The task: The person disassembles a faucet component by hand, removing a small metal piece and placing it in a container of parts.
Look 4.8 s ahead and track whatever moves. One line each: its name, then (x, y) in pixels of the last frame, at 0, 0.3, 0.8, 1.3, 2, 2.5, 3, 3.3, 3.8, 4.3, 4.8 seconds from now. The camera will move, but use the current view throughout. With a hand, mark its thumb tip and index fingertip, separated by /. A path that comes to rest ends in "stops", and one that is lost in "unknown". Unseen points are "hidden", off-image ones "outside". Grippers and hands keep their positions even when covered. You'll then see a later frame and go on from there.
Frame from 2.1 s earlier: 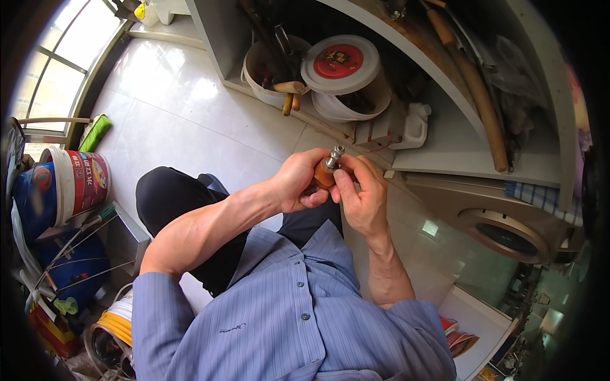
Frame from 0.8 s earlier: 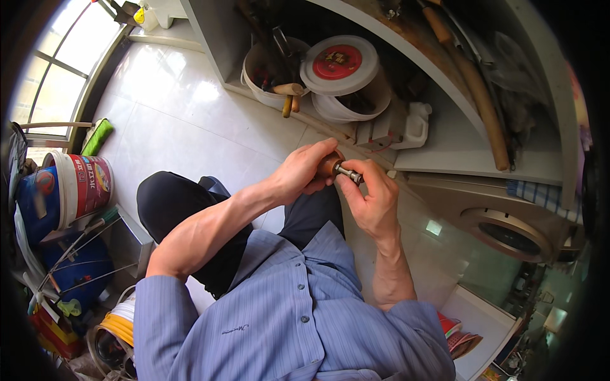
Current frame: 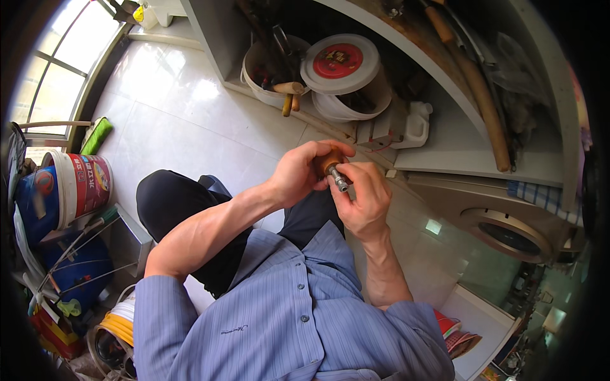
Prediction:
brown faucet fitting with metal connector: (334, 170) (334, 166) (329, 166) (322, 164) (303, 162) (307, 151) (323, 130) (332, 124) (323, 135) (314, 158) (317, 176)
round white lid with red label: (338, 62) (338, 62) (338, 62) (338, 62) (337, 62) (376, 161) (350, 207) (349, 206) (352, 197) stops
left hand: (324, 147)/(351, 150) (323, 144)/(346, 150) (320, 148)/(350, 147) (316, 149)/(330, 153) (301, 144)/(317, 157) (302, 133)/(318, 143) (316, 123)/(324, 126) (326, 126)/(340, 123) (312, 134)/(336, 130) (302, 167)/(335, 148) (302, 191)/(343, 157)
right hand: (334, 176)/(343, 166) (333, 174)/(345, 164) (327, 176)/(338, 166) (336, 178)/(337, 173) (356, 77)/(359, 77) (388, 192)/(392, 180) (351, 226)/(347, 224) (355, 225)/(358, 225) (341, 179)/(345, 175) (312, 179)/(315, 178) (315, 182)/(317, 180)

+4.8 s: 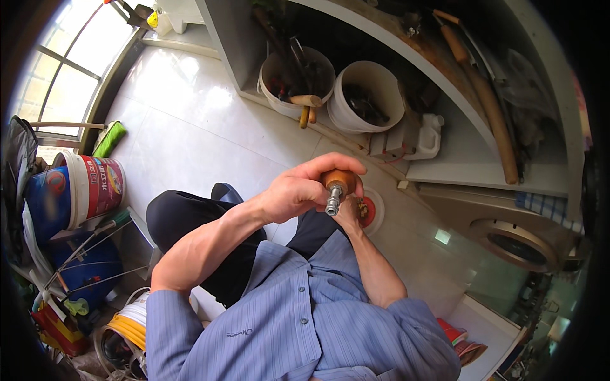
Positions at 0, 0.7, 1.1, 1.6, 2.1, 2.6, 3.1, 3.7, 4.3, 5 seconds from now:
brown faucet fitting with metal connector: (336, 190) (338, 194) (337, 184) (332, 167) (333, 141) (327, 140) (335, 145) (330, 142) (324, 148) (288, 134)
white bucket of small tools: (367, 98) (367, 98) (367, 98) (367, 98) (367, 98) (361, 97) (372, 97) (370, 99) (363, 123) (313, 169)
left hand: (322, 203)/(361, 171) (324, 207)/(360, 179) (328, 193)/(353, 184) (326, 172)/(344, 168) (329, 144)/(345, 141) (321, 138)/(337, 137) (332, 141)/(344, 144) (327, 138)/(339, 139) (317, 147)/(335, 145) (275, 132)/(301, 123)
right hand: (329, 193)/(331, 190) (328, 190)/(331, 186) (335, 184)/(336, 178) (374, 118)/(373, 110) (357, 114)/(356, 106) (384, 88)/(380, 108) (374, 97)/(380, 99) (372, 122)/(367, 130) (370, 157)/(368, 151) (343, 182)/(339, 175)

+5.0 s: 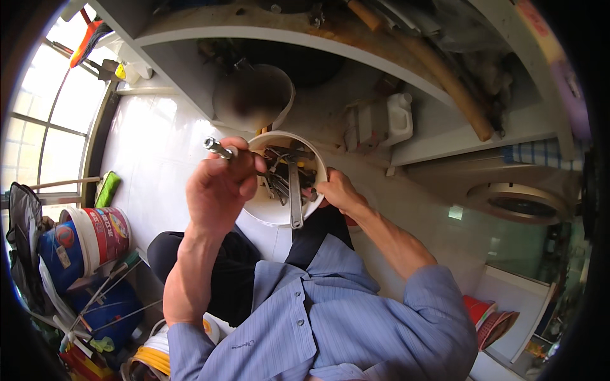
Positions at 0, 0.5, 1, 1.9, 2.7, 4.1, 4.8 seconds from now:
brown faucet fitting with metal connector: (232, 156) (194, 199) (173, 177) (174, 182) (172, 180) (179, 173) (178, 171)
white bucket of small tools: (282, 179) (234, 204) (234, 198) stops
silver adjustable wrench: (295, 193) (295, 193) (295, 193) (263, 216) (270, 180) (242, 213) (248, 221)
left hand: (219, 158)/(242, 144) (180, 200)/(199, 184) (167, 175)/(182, 164) (168, 183)/(183, 169) (167, 182)/(179, 171) (171, 175)/(189, 163) (171, 173)/(189, 159)
right hand: (320, 185)/(316, 178) (266, 196)/(263, 196) (265, 177)/(271, 168) (249, 209)/(242, 190) (251, 181)/(250, 182) (237, 226)/(236, 213) (240, 201)/(251, 198)

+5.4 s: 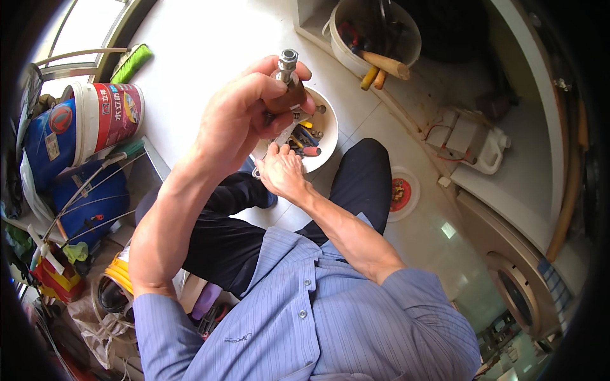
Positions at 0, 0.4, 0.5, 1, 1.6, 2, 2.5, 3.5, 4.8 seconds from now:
brown faucet fitting with metal connector: (286, 83) (291, 81) (288, 80) (286, 80) (313, 76) (321, 74) (325, 71) (328, 74) (330, 78)
yellow-handled shears: (375, 76) (375, 76) (375, 76) (375, 76) (381, 77) (423, 69) (412, 73) (408, 80) (436, 59)
left hand: (274, 80)/(304, 77) (282, 78)/(309, 74) (280, 79)/(308, 74) (277, 85)/(305, 73) (306, 75)/(327, 71) (314, 74)/(336, 70) (321, 71)/(341, 69) (320, 76)/(343, 73) (325, 77)/(345, 75)
right hand: (257, 162)/(275, 151) (259, 173)/(273, 161) (261, 173)/(274, 162) (338, 114)/(339, 113) (366, 74)/(368, 73) (423, 71)/(420, 74) (406, 81)/(403, 77) (397, 95)/(403, 79) (438, 75)/(427, 70)

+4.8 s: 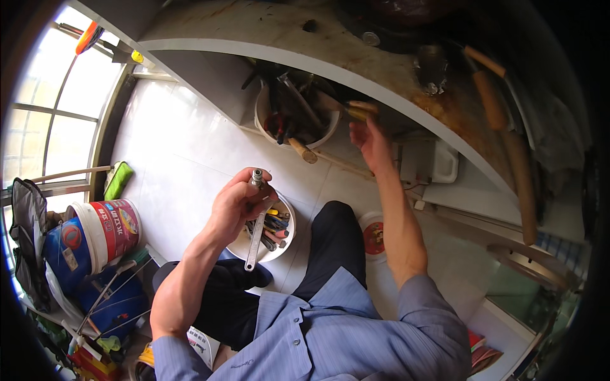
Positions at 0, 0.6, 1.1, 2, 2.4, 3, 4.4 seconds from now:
brown faucet fitting with metal connector: (257, 187) (251, 188) (245, 190) (255, 187) (258, 190) (255, 165) (262, 243)
wooden-handled hammer: (300, 149) (309, 109) (302, 98) (309, 122) stops
left hand: (252, 189)/(268, 178) (246, 191)/(262, 179) (241, 196)/(257, 184) (250, 194)/(266, 180) (252, 195)/(269, 182) (252, 155)/(269, 161) (249, 230)/(263, 234)
right hand: (367, 119)/(357, 118) (301, 112)/(304, 114) (299, 99)/(305, 104) (309, 141)/(316, 134) (339, 164)/(343, 151) (483, 230)/(496, 225) unknown

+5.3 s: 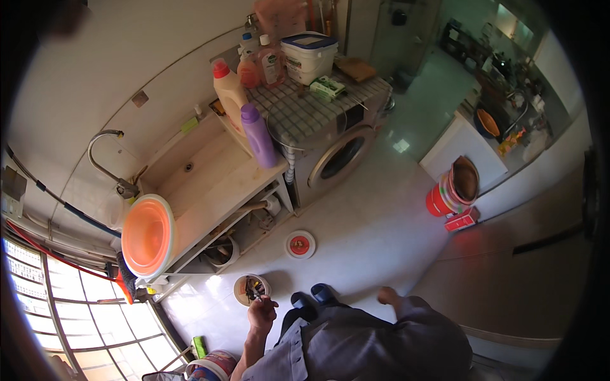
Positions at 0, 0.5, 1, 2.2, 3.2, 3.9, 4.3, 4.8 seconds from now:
brown faucet fitting with metal connector: (260, 300) (262, 283) (288, 241) (309, 181) (349, 122) (345, 121) (342, 132) (342, 133)
flat brown cardboard packet: (356, 69) (356, 69) (356, 69) (356, 69) (362, 56) (368, 46) stops
blue rectangular tub lid: (308, 41) (308, 41) (308, 41) (308, 41) (308, 41) (311, 41) (308, 20) (311, 37)
left hand: (260, 299)/(267, 298) (262, 282)/(269, 281) (286, 241)/(292, 240) (310, 180)/(314, 176) (351, 122)/(352, 119) (348, 123)/(347, 118) (345, 133)/(343, 128) (346, 134)/(343, 129)
right hand: (378, 298)/(380, 298) (364, 270)/(366, 275) (323, 144)/(319, 150) (374, 106)/(373, 108) (369, 77)/(365, 70) (333, 52)/(329, 42) (329, 25)/(328, 20) (333, 54)/(330, 46)

